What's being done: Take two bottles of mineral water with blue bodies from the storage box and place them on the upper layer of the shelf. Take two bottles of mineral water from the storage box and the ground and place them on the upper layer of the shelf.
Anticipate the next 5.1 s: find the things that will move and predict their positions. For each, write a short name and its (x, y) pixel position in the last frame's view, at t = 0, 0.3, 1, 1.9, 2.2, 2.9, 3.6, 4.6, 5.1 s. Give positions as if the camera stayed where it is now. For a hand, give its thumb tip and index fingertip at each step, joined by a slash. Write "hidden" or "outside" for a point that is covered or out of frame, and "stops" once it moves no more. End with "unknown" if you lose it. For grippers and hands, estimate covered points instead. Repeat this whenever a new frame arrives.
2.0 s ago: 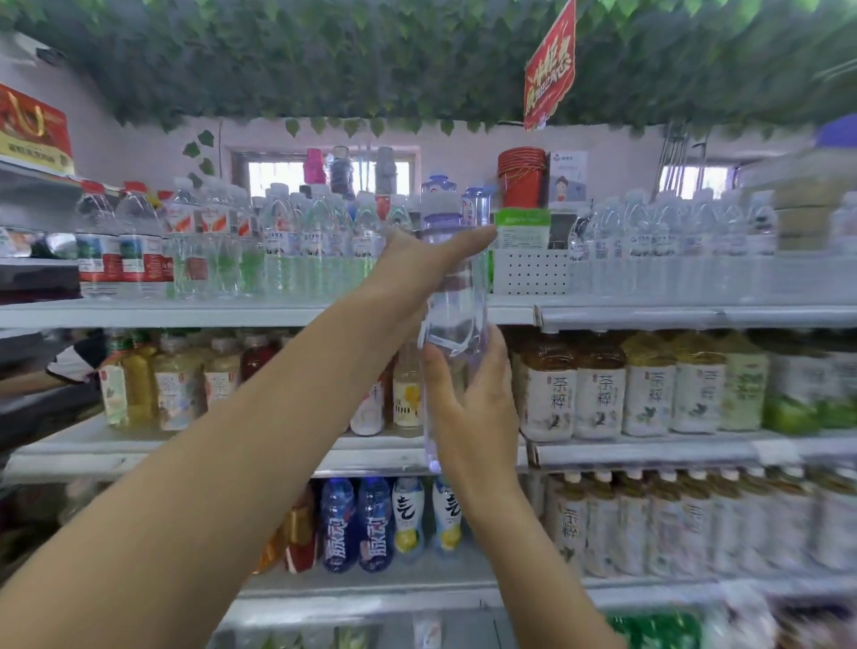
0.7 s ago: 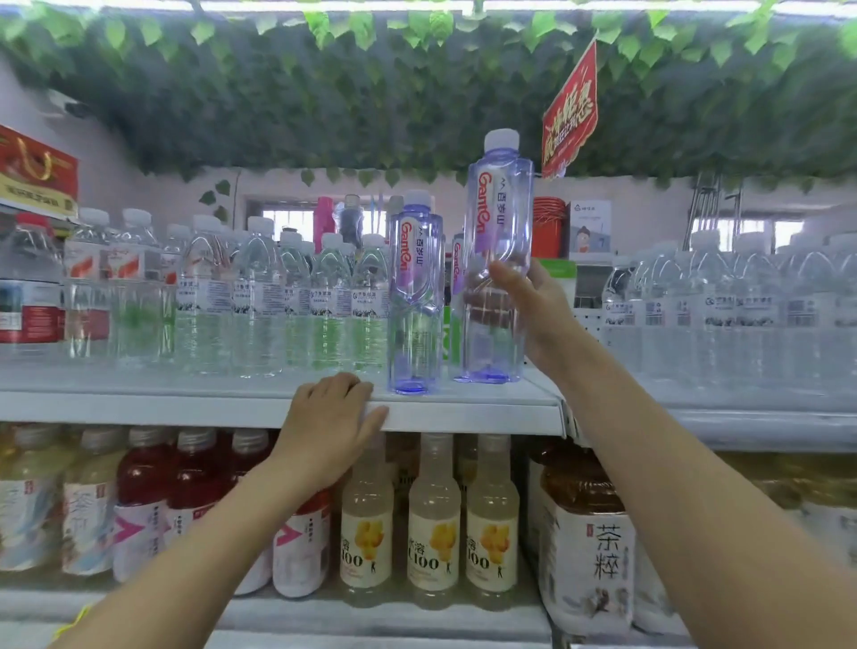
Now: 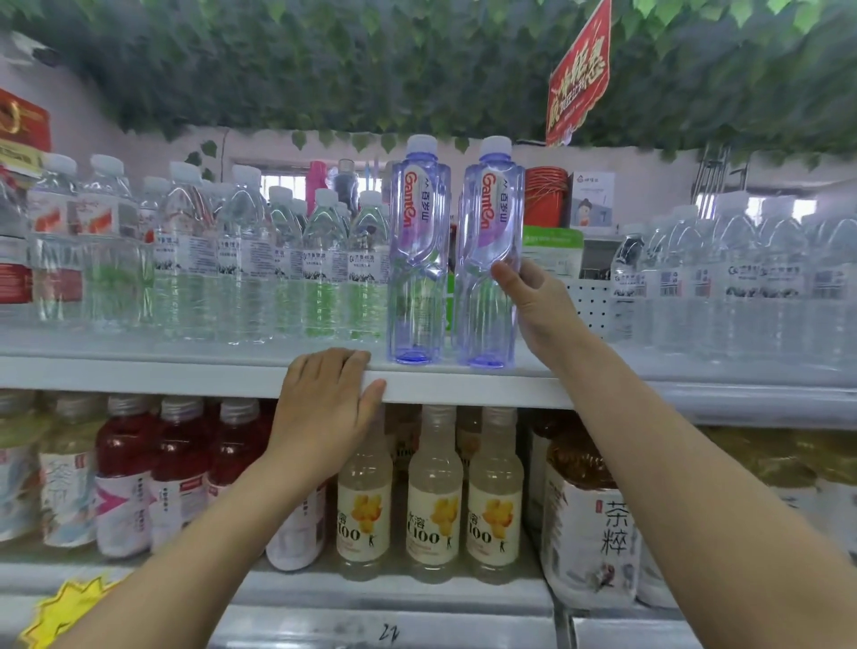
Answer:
left hand: (375, 380)/(355, 371) (375, 380)/(355, 371) (382, 377)/(365, 356) outside unknown
right hand: (489, 269)/(484, 259) (483, 265)/(483, 264) (480, 279)/(506, 269) outside/(414, 560) unknown

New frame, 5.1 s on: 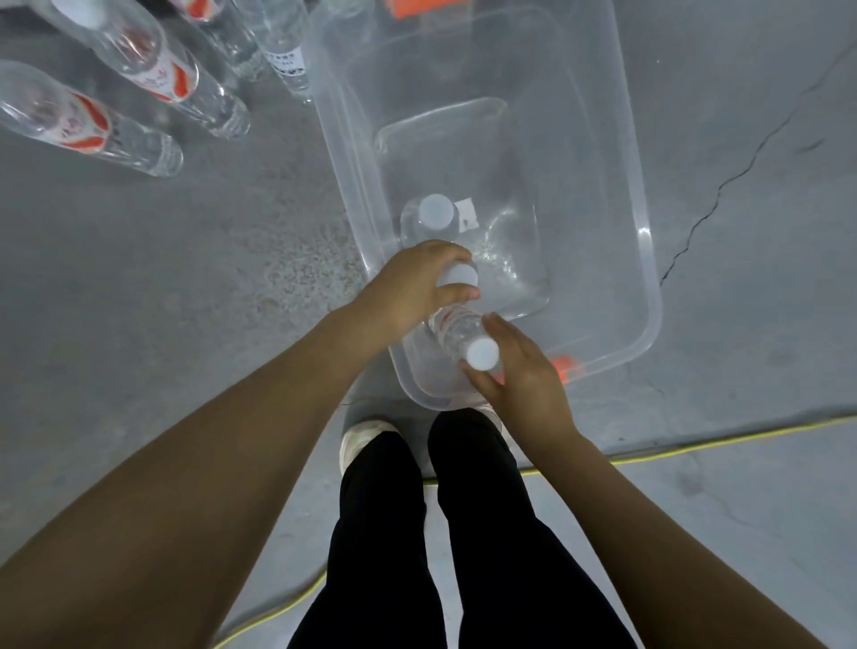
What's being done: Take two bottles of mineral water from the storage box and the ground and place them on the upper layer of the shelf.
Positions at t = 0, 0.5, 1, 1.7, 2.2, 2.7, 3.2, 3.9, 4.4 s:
clear Wahaha water bottle with red-and-white label: (459, 332) (491, 308) (555, 299) hidden hidden hidden hidden hidden hidden
clear water bottle with white label: (449, 281) (452, 278) (470, 289) hidden hidden hidden hidden hidden hidden
left hand: (477, 289)/(472, 250) (477, 291)/(470, 255) (501, 281)/(485, 237) unknown
right hand: (459, 366)/(483, 330) (509, 314)/(536, 272) (586, 297)/(608, 257) unknown

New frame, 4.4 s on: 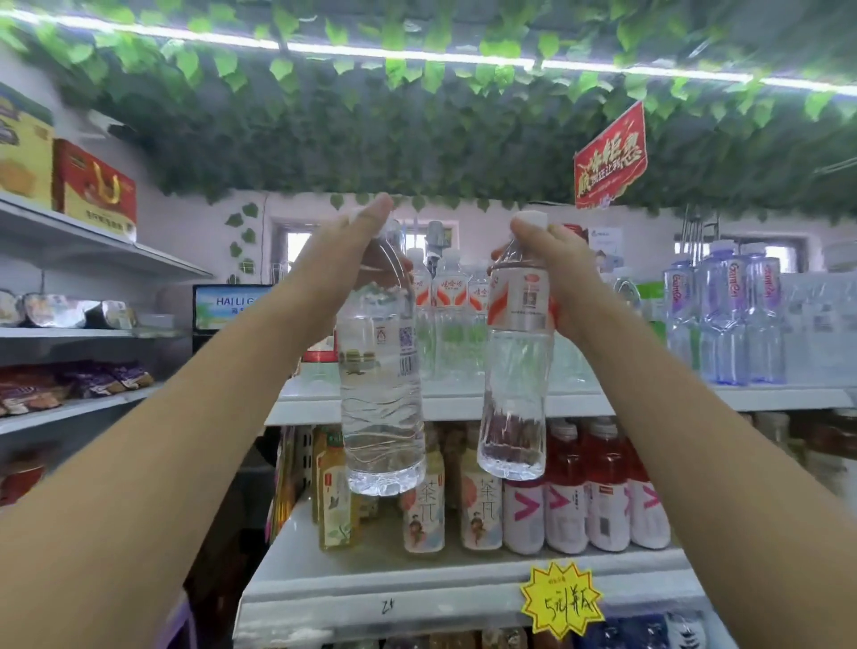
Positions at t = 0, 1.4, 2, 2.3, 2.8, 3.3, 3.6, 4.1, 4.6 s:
clear Wahaha water bottle with red-and-white label: (518, 351) (488, 318) stops
clear water bottle with white label: (380, 355) (435, 310) (439, 315) (428, 316) (424, 307) stops
left hand: (383, 195)/(400, 240) (438, 220)/(447, 235) (435, 225)/(443, 240) (424, 227)/(433, 243) (418, 217)/(428, 237) (419, 217)/(426, 236) (414, 216)/(420, 235) (418, 223)/(424, 239) (420, 216)/(427, 235)
right hand: (507, 225)/(508, 237) (485, 248)/(480, 258) (459, 287)/(502, 269) (458, 288)/(485, 291) (467, 290)/(495, 292) (472, 297)/(501, 291) (474, 297)/(497, 289) (479, 297)/(495, 293) (477, 313)/(497, 315)

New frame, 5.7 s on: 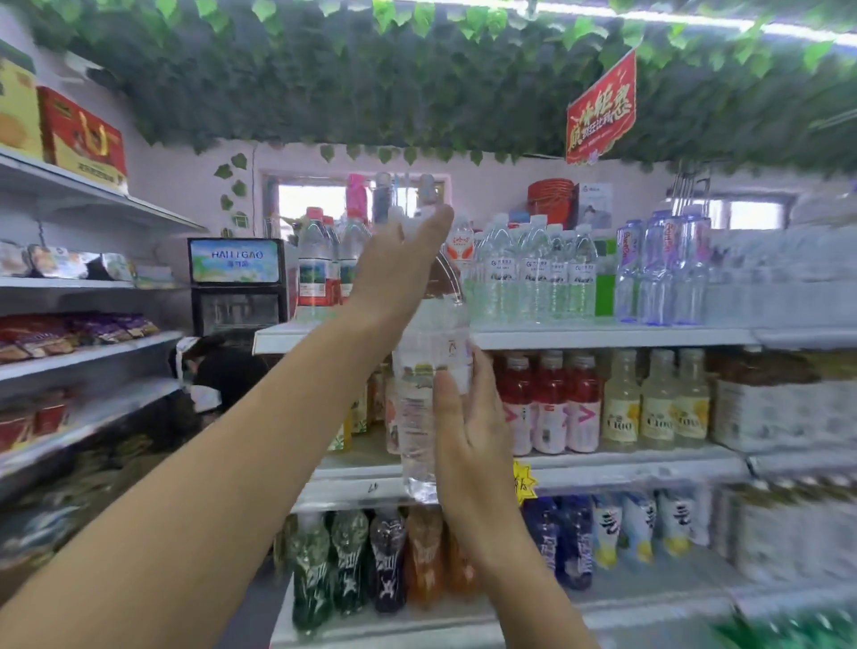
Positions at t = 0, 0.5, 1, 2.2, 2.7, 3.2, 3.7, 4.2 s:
clear water bottle with white label: (433, 361) (534, 434) (605, 335) (578, 270) (575, 270) stops
left hand: (457, 193)/(450, 233) (568, 230)/(530, 252) (551, 277)/(561, 282) (529, 330)/(513, 335) stops
right hand: (442, 363)/(462, 327) (481, 454)/(535, 384) (587, 336)/(585, 321) (576, 269)/(573, 265) (555, 281)/(581, 270) (563, 286)/(575, 281) (566, 292)/(576, 282) (567, 301)/(580, 288)

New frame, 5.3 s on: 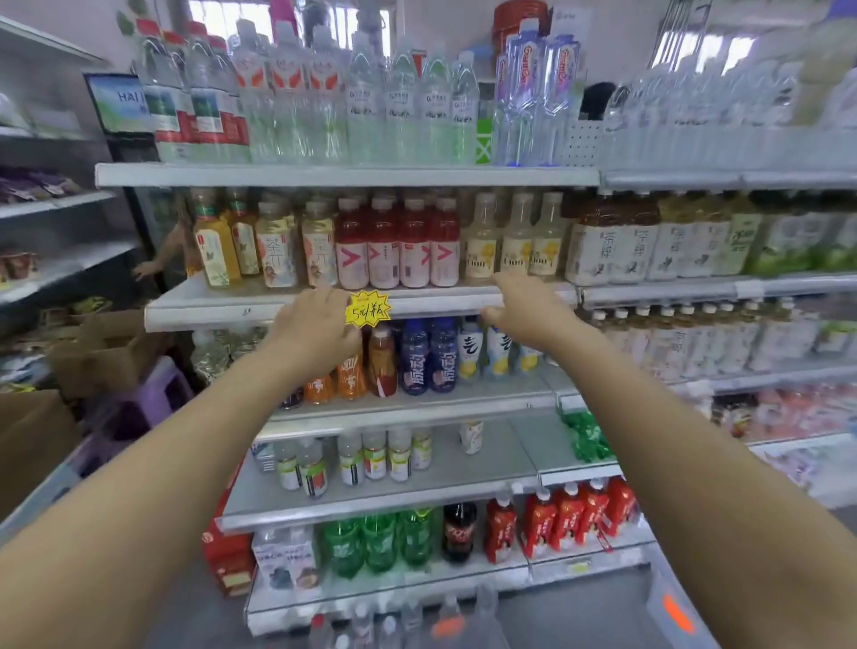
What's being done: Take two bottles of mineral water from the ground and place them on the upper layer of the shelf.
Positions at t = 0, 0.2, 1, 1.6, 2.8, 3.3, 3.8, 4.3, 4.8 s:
clear water bottle with white label: hidden hidden outside outside outside outside outside outside (344, 602)
clear Wahaha water bottle with red-and-white label: hidden outside outside outside outside outside outside outside (266, 634)
left hand: (358, 322)/(347, 297) (389, 376)/(374, 349) (449, 621)/(435, 604) outside outside outside outside outside (273, 622)/(261, 607)
right hand: (481, 305)/(489, 280) (510, 364)/(516, 345) (523, 603)/(518, 578) outside outside outside/(395, 640) outside outside (334, 597)/(346, 578)

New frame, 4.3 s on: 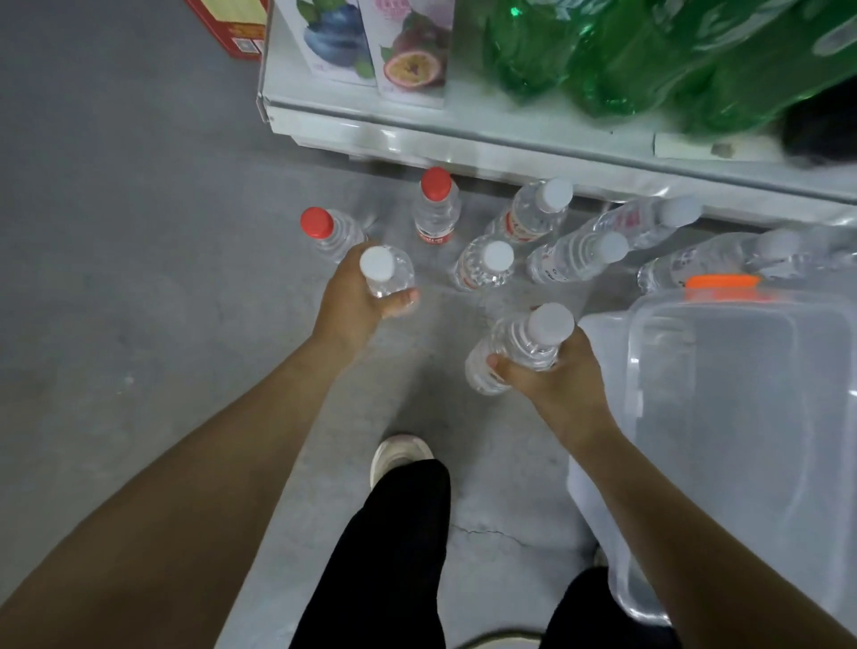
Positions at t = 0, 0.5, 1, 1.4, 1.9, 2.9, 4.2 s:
clear Wahaha water bottle with red-and-white label: (390, 277) (185, 366) hidden hidden hidden hidden hidden

